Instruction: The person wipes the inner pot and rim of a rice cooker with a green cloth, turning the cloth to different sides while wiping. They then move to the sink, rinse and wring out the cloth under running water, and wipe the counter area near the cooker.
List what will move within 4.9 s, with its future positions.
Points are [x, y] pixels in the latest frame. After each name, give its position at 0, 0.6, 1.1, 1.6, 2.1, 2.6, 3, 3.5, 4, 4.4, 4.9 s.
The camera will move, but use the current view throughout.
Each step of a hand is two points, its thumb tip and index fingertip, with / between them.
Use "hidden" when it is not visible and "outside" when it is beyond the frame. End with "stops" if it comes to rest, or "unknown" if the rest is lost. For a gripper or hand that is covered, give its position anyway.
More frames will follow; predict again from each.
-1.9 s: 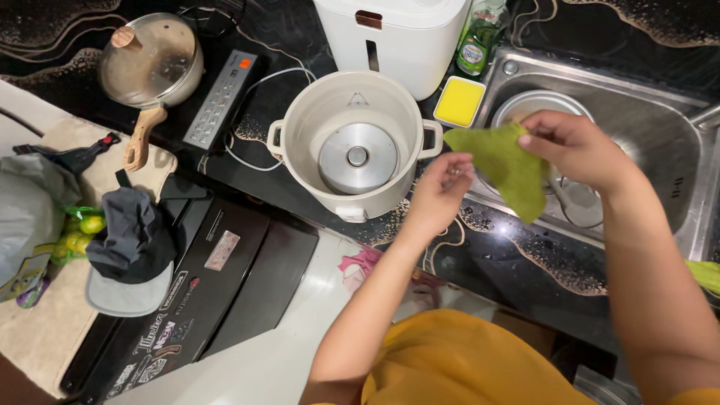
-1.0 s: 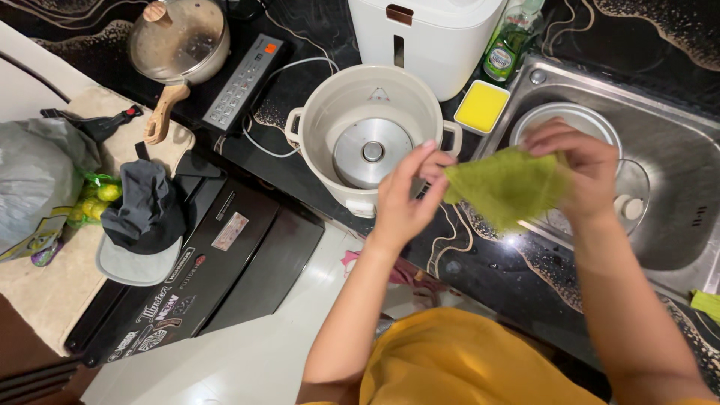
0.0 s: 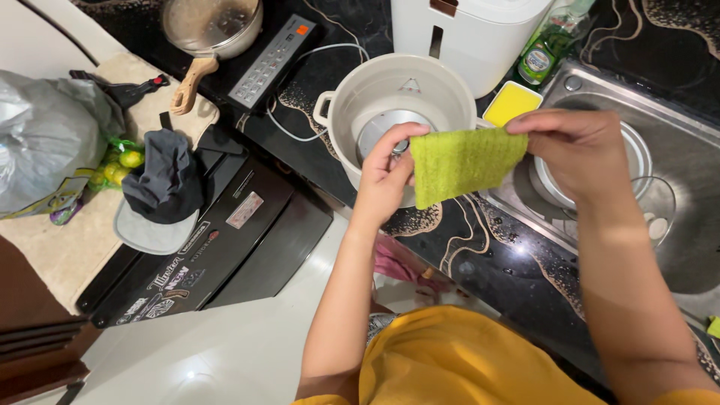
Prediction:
green cloth: [465, 163] [411, 167] [423, 175] [529, 166] [485, 156] [422, 183] [498, 157] [487, 164] [508, 184] [480, 167] [444, 168]
cream rice cooker: [402, 127] [402, 127] [402, 127] [402, 127] [401, 124] [398, 122] [399, 124] [400, 127] [398, 122] [389, 127] [386, 133]
left hand: [415, 156]/[423, 129] [367, 166]/[373, 140] [420, 180]/[407, 144] [413, 164]/[387, 137] [421, 189]/[416, 180] [403, 191]/[395, 182] [408, 191]/[390, 181] [408, 192]/[386, 179] [474, 156]/[480, 138] [445, 180]/[454, 164] [427, 210]/[423, 195]
right hand: [529, 140]/[519, 124] [460, 136]/[443, 125] [453, 184]/[432, 139] [560, 157]/[546, 140] [480, 148]/[483, 142] [436, 201]/[412, 180] [512, 170]/[504, 139] [503, 167]/[487, 153] [516, 178]/[518, 164] [506, 159]/[485, 149] [447, 150]/[432, 148]

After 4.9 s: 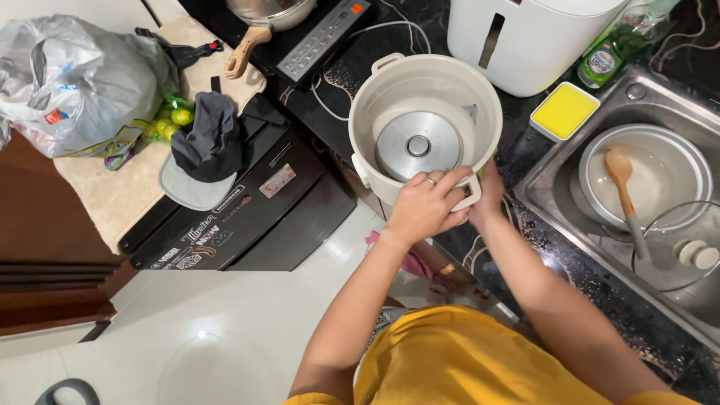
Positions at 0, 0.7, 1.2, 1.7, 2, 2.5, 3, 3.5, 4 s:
green cloth: [480, 172] [466, 178] [454, 182] [450, 186] [442, 196] [427, 183] [394, 174] [488, 144] [449, 172]
cream rice cooker: [424, 129] [439, 127] [447, 120] [433, 121] [434, 122] [428, 119] stops
left hand: [461, 213]/[458, 197] [513, 187]/[512, 170] [415, 176]/[408, 146] [425, 187]/[420, 176] [401, 170]/[397, 161] [387, 160]/[387, 156] stops
right hand: [487, 154]/[471, 150] [463, 205]/[468, 194] [439, 206]/[427, 191] [438, 203]/[423, 194] [440, 207]/[423, 195] [443, 185]/[428, 158] [393, 189]/[400, 164] [492, 160]/[475, 143] [442, 188]/[450, 167]

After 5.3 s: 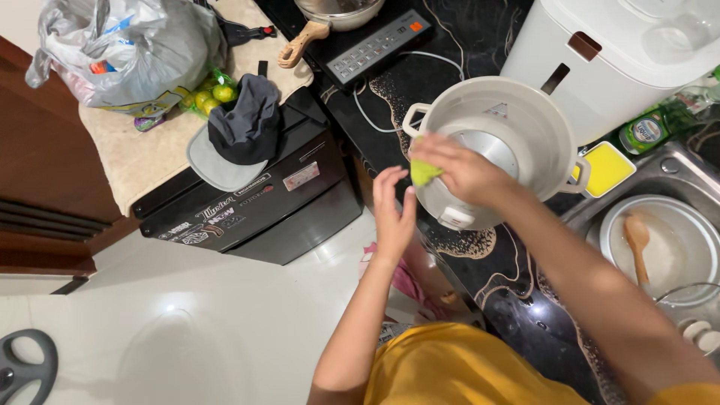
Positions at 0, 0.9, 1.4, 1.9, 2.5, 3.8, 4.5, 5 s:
green cloth: [425, 171] [533, 118] [563, 173] [498, 224] [571, 225] [502, 244] [497, 196] [490, 203]
cream rice cooker: [493, 151] [497, 158] [492, 163] [498, 163] [506, 165] [493, 172] [464, 179] [483, 165]
left hand: [411, 191]/[404, 175] [440, 174]/[444, 138] [436, 172]/[441, 139] [439, 178]/[443, 145] [448, 184]/[452, 150] [491, 241]/[490, 202] [449, 228]/[459, 196] [451, 226]/[461, 194]
right hand: [450, 167]/[415, 148] [554, 126]/[546, 98] [585, 180]/[565, 153] [509, 236]/[495, 213] [607, 217]/[556, 188] [516, 247]/[505, 236] [508, 223]/[509, 204] [494, 209]/[492, 199]

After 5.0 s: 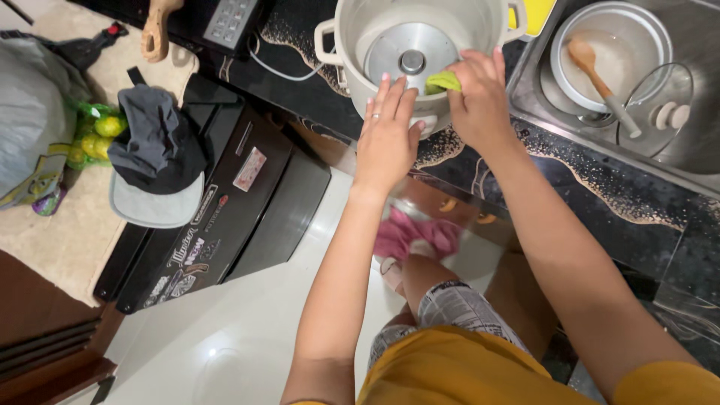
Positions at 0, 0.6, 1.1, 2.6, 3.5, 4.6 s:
green cloth: [444, 82] [445, 83] [447, 83] [458, 83] [329, 89] [472, 31]
cream rice cooker: [419, 47] [422, 43] [425, 42] [416, 27] [401, 31] [406, 34]
left hand: [420, 126]/[413, 90] [425, 127]/[418, 90] [429, 124]/[421, 90] [414, 118]/[390, 82] [328, 116]/[320, 103] [388, 98]/[386, 45]
right hand: [451, 85]/[444, 77] [456, 88]/[450, 76] [456, 86]/[451, 74] [478, 127]/[455, 79] [336, 104]/[350, 91] [476, 40]/[484, 3]

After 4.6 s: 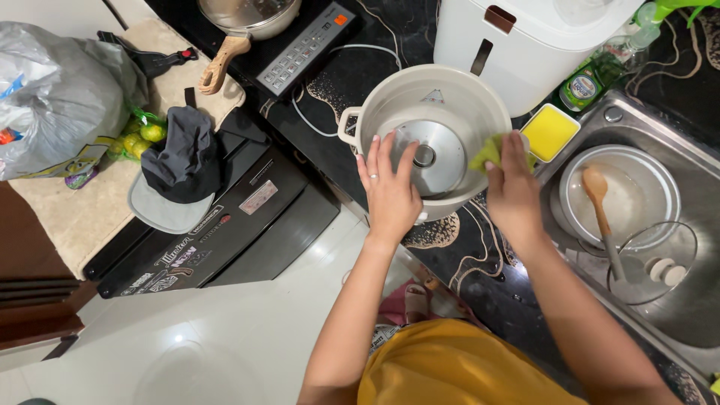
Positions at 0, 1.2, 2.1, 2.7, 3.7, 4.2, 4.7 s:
green cloth: [493, 155] [375, 100] [482, 195] [476, 197] [466, 197] [471, 194] [484, 185]
left hand: [403, 186]/[415, 144] [409, 181]/[399, 133] [466, 193]/[464, 182] [467, 191]/[462, 190] stops
right hand: [494, 163]/[508, 137] [369, 155]/[357, 140] [481, 196]/[492, 183] [481, 195]/[489, 177] [472, 193]/[478, 174] [472, 198]/[487, 173] [482, 191]/[497, 166]

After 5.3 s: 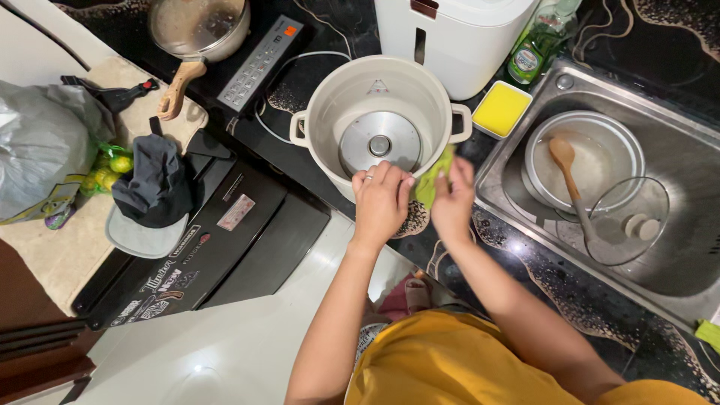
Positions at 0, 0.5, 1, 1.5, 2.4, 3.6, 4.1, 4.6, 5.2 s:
green cloth: [434, 178] [443, 111] [435, 175] [443, 163] [436, 171] [445, 219] [425, 213] [396, 224] [327, 190]
left hand: [411, 179]/[407, 177] [411, 179]/[408, 178] [410, 178]/[406, 177] [412, 178]/[408, 177] [413, 180]/[410, 178] [403, 206]/[389, 183] [382, 213]/[397, 198] [379, 222]/[389, 196] [336, 193]/[316, 176]
right hand: [440, 172]/[442, 150] [446, 107]/[453, 85] [439, 174]/[444, 152] [445, 158]/[439, 135] [440, 181]/[445, 157] [513, 184]/[435, 187] [452, 186]/[436, 196] [399, 203]/[394, 201] [352, 189]/[368, 192]

